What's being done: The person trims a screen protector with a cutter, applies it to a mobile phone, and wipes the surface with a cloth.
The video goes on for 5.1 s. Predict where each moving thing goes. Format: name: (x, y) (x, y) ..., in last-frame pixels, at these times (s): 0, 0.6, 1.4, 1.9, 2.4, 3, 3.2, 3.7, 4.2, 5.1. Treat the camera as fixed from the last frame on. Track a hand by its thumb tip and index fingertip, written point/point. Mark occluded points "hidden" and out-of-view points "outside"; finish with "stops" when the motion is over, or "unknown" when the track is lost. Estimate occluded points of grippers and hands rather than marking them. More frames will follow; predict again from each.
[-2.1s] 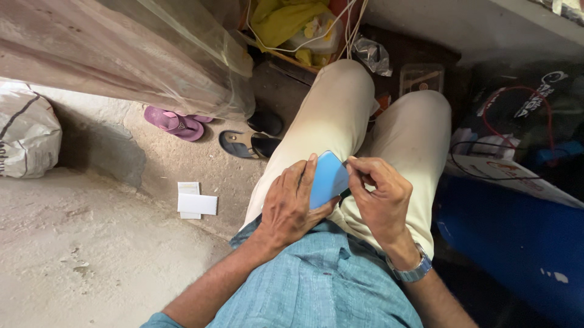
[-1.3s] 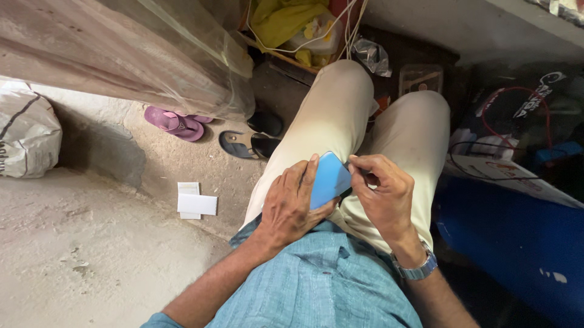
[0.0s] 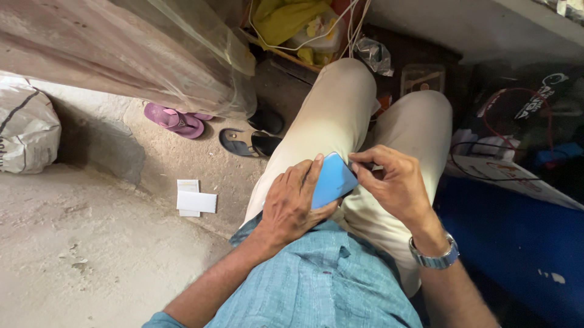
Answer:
blue mobile phone: (330, 182) (333, 185) (334, 187) (333, 187) (333, 187) (333, 189) (330, 186) (326, 181) (335, 181) (324, 214)
small translucent plastic pry piece: (350, 164) (352, 169) (355, 173) (358, 178) (360, 184) (363, 187) (361, 181) (351, 161) (353, 164) (357, 169)
left hand: (332, 202)/(319, 155) (334, 205)/(323, 158) (336, 210)/(325, 160) (336, 210)/(325, 159) (336, 210)/(325, 158) (337, 211)/(325, 160) (337, 206)/(320, 156) (344, 194)/(335, 152) (345, 184)/(340, 158) (349, 195)/(345, 173)
right hand: (354, 166)/(350, 156) (355, 171)/(352, 164) (356, 179)/(353, 168) (361, 183)/(358, 175) (364, 191)/(358, 182) (368, 193)/(363, 185) (367, 185)/(360, 175) (356, 161)/(346, 152) (355, 157)/(346, 149) (354, 173)/(351, 159)

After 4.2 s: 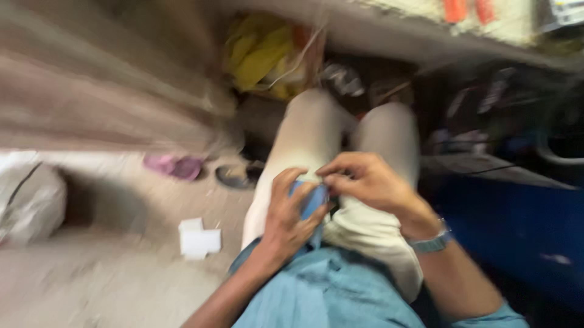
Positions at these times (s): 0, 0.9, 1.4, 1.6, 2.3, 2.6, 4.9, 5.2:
blue mobile phone: (310, 205) (304, 237) (302, 242) (304, 238) (282, 198) (291, 194) (308, 201) (313, 210)
small translucent plastic pry piece: (325, 187) (331, 191) (359, 136) (368, 118) outside stops
left hand: (320, 206)/(310, 184) (325, 215)/(317, 197) (324, 215)/(311, 202) (329, 217)/(312, 199) (298, 204)/(285, 180) (307, 202)/(292, 180) (323, 199)/(311, 175) (335, 193)/(320, 172)
right hand: (324, 180)/(316, 175) (327, 195)/(323, 182) (409, 108)/(416, 97) (428, 16)/(433, 15) outside outside unknown

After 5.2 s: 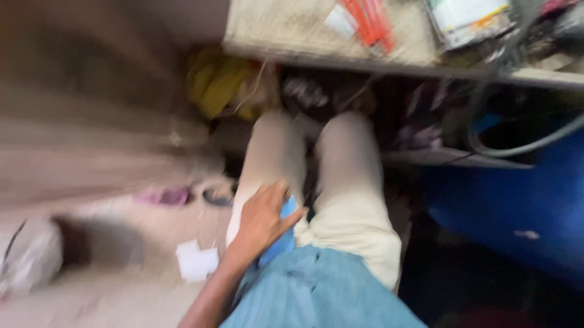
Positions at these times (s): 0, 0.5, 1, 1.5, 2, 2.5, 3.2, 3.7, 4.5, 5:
blue mobile phone: (283, 233) (274, 245) (273, 247) (274, 244) (275, 244) (279, 223) (288, 217) (310, 224) (311, 232) (310, 234)
black rectangular film sheet: hidden (310, 168) (303, 172) (305, 169) (307, 176) (281, 170) (296, 170) (338, 182) (349, 189) (350, 191)
left hand: (301, 213)/(284, 196) (294, 225)/(275, 207) (294, 227)/(275, 208) (293, 225)/(275, 207) (294, 223)/(276, 206) (295, 223)/(266, 199) (304, 228)/(273, 192) (319, 247)/(302, 197) (317, 255)/(310, 208) (317, 256)/(310, 211)
right hand: (483, 57)/(485, 50) (314, 200)/(309, 196) (304, 203)/(299, 197) (305, 203)/(299, 196) (298, 207)/(298, 206) (287, 209)/(292, 205) (300, 207)/(307, 200) (325, 215)/(323, 205) (330, 219)/(335, 226) (329, 220)/(335, 231)

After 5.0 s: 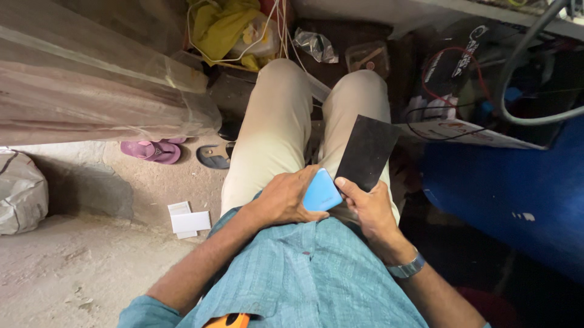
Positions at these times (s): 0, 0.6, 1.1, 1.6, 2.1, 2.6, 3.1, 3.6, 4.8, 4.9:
black rectangular film sheet: (367, 152) (366, 157) (368, 161) (367, 164) (365, 161) (367, 169) (371, 172) (366, 162) (385, 159) (382, 160)
left hand: (325, 216)/(321, 170) (323, 218)/(320, 169) (324, 222)/(323, 172) (322, 224)/(322, 174) (322, 224)/(320, 173) (324, 226)/(325, 176) (325, 225)/(326, 177) (323, 225)/(323, 176) (330, 213)/(330, 160) (329, 214)/(330, 160)
right hand: (340, 181)/(345, 192) (340, 183)/(344, 194) (341, 190)/(347, 201) (339, 190)/(342, 200) (340, 187)/(341, 198) (344, 200)/(349, 209) (343, 200)/(348, 211) (341, 189)/(341, 198) (352, 186)/(354, 198) (350, 187)/(353, 198)

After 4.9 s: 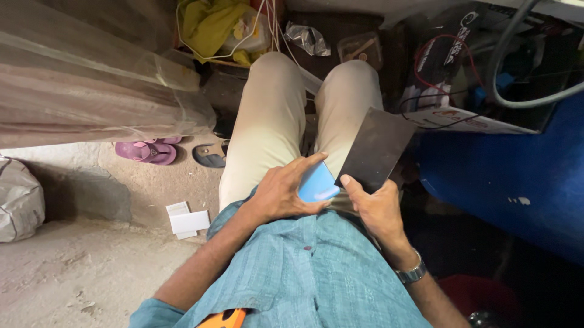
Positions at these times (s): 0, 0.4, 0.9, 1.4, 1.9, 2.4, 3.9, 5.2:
blue mobile phone: (317, 185) (318, 185) (321, 191) (321, 188) (320, 190) (330, 179) (316, 166) (314, 180)
black rectangular film sheet: (377, 150) (377, 150) (362, 151) (370, 157) (374, 165) (393, 159) (361, 113) (360, 156)
left hand: (325, 206)/(324, 153) (325, 208)/(325, 154) (326, 212)/(329, 159) (328, 211)/(331, 158) (326, 213)/(331, 160) (337, 199)/(338, 149) (330, 143)/(322, 126) (326, 150)/(323, 140)
right hand: (346, 179)/(349, 190) (345, 176)/(346, 177) (342, 183)/(347, 182) (344, 190)/(349, 198) (343, 195)/(347, 202) (357, 181)/(357, 189) (335, 147)/(338, 155) (327, 178)/(331, 191)

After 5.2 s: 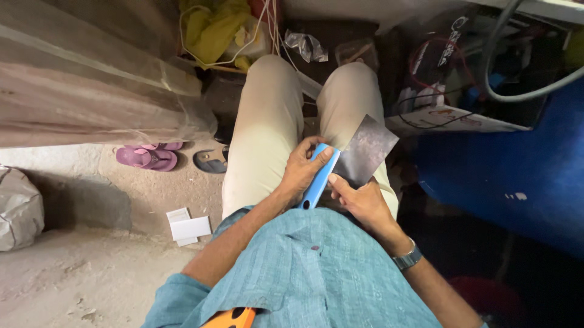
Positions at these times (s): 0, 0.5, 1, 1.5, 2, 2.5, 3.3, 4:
blue mobile phone: (318, 178) (329, 170) (333, 172) (339, 177) (339, 185) stops
black rectangular film sheet: (364, 152) (372, 145) (367, 147) (371, 146) (375, 163) (375, 160) (372, 157) (375, 150)
left hand: (330, 148)/(327, 138) (339, 148)/(332, 132) (331, 146)/(333, 134) (339, 156)/(339, 141) (339, 171)/(341, 163) (339, 170)/(339, 163) (339, 173)/(337, 168) (338, 172)/(335, 167)
right hand: (332, 175)/(336, 188) (348, 163)/(342, 173) (359, 156)/(360, 151) (364, 156)/(364, 160) (361, 175)/(357, 175) (359, 171)/(357, 175) (355, 168)/(354, 171) (353, 165)/(356, 170)

